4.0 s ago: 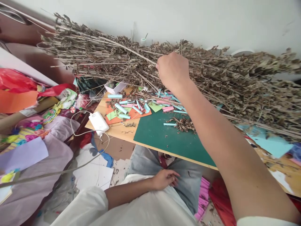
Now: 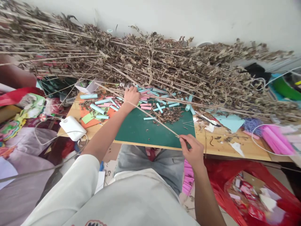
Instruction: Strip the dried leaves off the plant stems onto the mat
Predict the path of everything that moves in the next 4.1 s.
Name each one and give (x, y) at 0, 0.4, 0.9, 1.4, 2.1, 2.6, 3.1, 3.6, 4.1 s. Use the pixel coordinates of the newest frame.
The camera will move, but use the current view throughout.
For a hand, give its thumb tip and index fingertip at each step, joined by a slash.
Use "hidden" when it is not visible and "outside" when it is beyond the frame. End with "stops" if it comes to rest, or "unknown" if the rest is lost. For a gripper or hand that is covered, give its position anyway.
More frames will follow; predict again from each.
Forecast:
long thick dried stem: (140, 110) (156, 90) (158, 81) (161, 77) (112, 110) (114, 110) (118, 112) (121, 113) (121, 113)
small curved twig: hidden (147, 127) (144, 109) (161, 125) (145, 123) stops
left hand: (139, 94)/(139, 97) (139, 112)/(145, 110) (137, 108)/(137, 106) (156, 127)/(159, 125) (139, 116)/(143, 116) (139, 118)/(143, 118) (137, 117)/(140, 117) (136, 117)/(138, 117) (134, 117)/(136, 117)
right hand: (181, 139)/(178, 138) (186, 133)/(184, 133) (186, 135)/(184, 134) (187, 135)/(186, 133) (170, 122)/(166, 118) (160, 121)/(160, 123) (163, 126)/(164, 118) (171, 116)/(170, 116) (176, 123)/(175, 124)

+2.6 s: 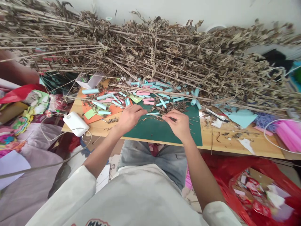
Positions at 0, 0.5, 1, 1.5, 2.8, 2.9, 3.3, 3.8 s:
long thick dried stem: (115, 105) (120, 107) (123, 108) (123, 109) (118, 102) (118, 103) (122, 104) (122, 107)
left hand: (142, 113)/(146, 113) (140, 112)/(142, 112) (138, 112)/(140, 112) (137, 113)/(139, 112) (134, 105)/(136, 104) (133, 105)/(135, 104) (134, 107)/(136, 106) (136, 109)/(139, 110)
right hand: (164, 116)/(163, 118) (167, 121)/(168, 113) (176, 111)/(174, 111) (181, 118)/(180, 119) (180, 115)/(179, 112) (178, 115)/(180, 112) (182, 110)/(193, 105) (175, 115)/(176, 111)

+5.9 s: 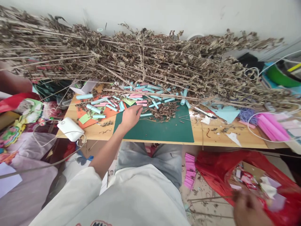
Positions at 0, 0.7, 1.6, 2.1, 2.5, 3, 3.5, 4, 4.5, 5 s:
thin bent dried stem: hidden hidden hidden hidden (101, 98) (99, 96) (108, 113) (163, 130) (162, 148) (185, 171)
left hand: (141, 109)/(143, 107) (121, 102)/(122, 100) (120, 101)/(125, 98) (95, 103)/(94, 99) (92, 101)/(95, 100) (78, 106)/(81, 101) (97, 123)/(99, 114) (145, 142)/(149, 136) (120, 111)/(123, 110) (157, 125)/(162, 122)
right hand: (230, 188)/(225, 193) (177, 136)/(177, 134) (159, 133)/(157, 133) (160, 136)/(158, 137) (161, 138)/(159, 138) (160, 137)/(159, 138) (159, 136)/(157, 137) (159, 131)/(154, 134) (166, 141)/(162, 147) (186, 169)/(182, 169)

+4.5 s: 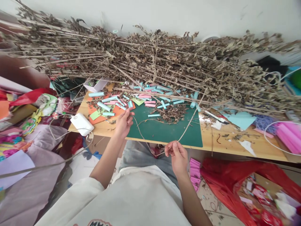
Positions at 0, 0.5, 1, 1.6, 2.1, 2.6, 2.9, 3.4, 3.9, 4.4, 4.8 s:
thin bent dried stem: (170, 149) (191, 176) (180, 145) (177, 144) (200, 171) hidden hidden hidden hidden hidden hidden
long slender dried stem: hidden hidden hidden hidden (172, 97) (166, 96) (156, 93) (144, 105) (143, 109) (142, 112) (138, 111)
left hand: (130, 110)/(133, 109) (167, 126)/(172, 124) (180, 145)/(179, 154) (174, 142)/(177, 146) (196, 176)/(203, 170) (163, 155)/(168, 156) (150, 135)/(154, 133) (139, 102)/(141, 104) (151, 109)/(152, 113) (151, 113)/(152, 117) (152, 113)/(153, 117)
right hand: (174, 143)/(170, 148) (193, 173)/(188, 173) (180, 145)/(178, 142) (179, 112)/(176, 112) (151, 105)/(148, 102) (142, 97)/(140, 99) (141, 97)/(138, 96) (151, 109)/(150, 105) (171, 123)/(172, 118) (177, 120)/(176, 122) (170, 120)/(171, 116)

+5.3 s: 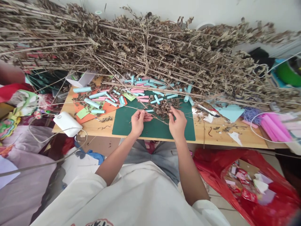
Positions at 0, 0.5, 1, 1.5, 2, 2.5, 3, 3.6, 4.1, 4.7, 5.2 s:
long slender dried stem: (132, 109) (120, 112) (135, 120) (151, 133) (144, 127) (141, 110) (151, 115) (150, 114) (150, 114) (151, 114) (188, 139)
left hand: (145, 110)/(146, 115) (132, 110)/(137, 108) (133, 112)/(141, 112) (160, 129)/(169, 137) (128, 115)/(132, 116) (149, 117)/(155, 120) (155, 120)/(159, 126) (155, 120)/(159, 127) (156, 122)/(160, 128) (158, 123)/(163, 129) (151, 121)/(153, 117)
right hand: (171, 114)/(168, 110) (175, 131)/(172, 131) (202, 156)/(202, 153) (179, 149)/(178, 139) (203, 160)/(201, 156) (182, 145)/(180, 142) (151, 113)/(152, 115) (165, 106)/(165, 105) (153, 98)/(153, 102) (168, 128)/(168, 125) (192, 164)/(191, 161)

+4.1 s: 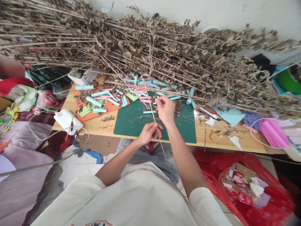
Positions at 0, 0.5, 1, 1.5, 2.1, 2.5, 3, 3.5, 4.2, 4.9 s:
long slender dried stem: (153, 115) (154, 115) (189, 141) hidden hidden hidden hidden hidden hidden hidden
small curved twig: (142, 116) (142, 116) (142, 116) (151, 118) (156, 114) (149, 109) (145, 111) (150, 105) (140, 107) (131, 108)
left hand: (159, 123)/(162, 129) (161, 124)/(166, 131) (154, 121)/(156, 118) (146, 116)/(149, 117) (149, 112)/(151, 112) (142, 108)/(144, 108) (138, 111)/(141, 111) (144, 108)/(147, 108) (149, 96)/(152, 93) (118, 63)/(118, 63)
right hand: (157, 98)/(156, 102) (171, 129)/(171, 126) (192, 166)/(191, 163) unknown

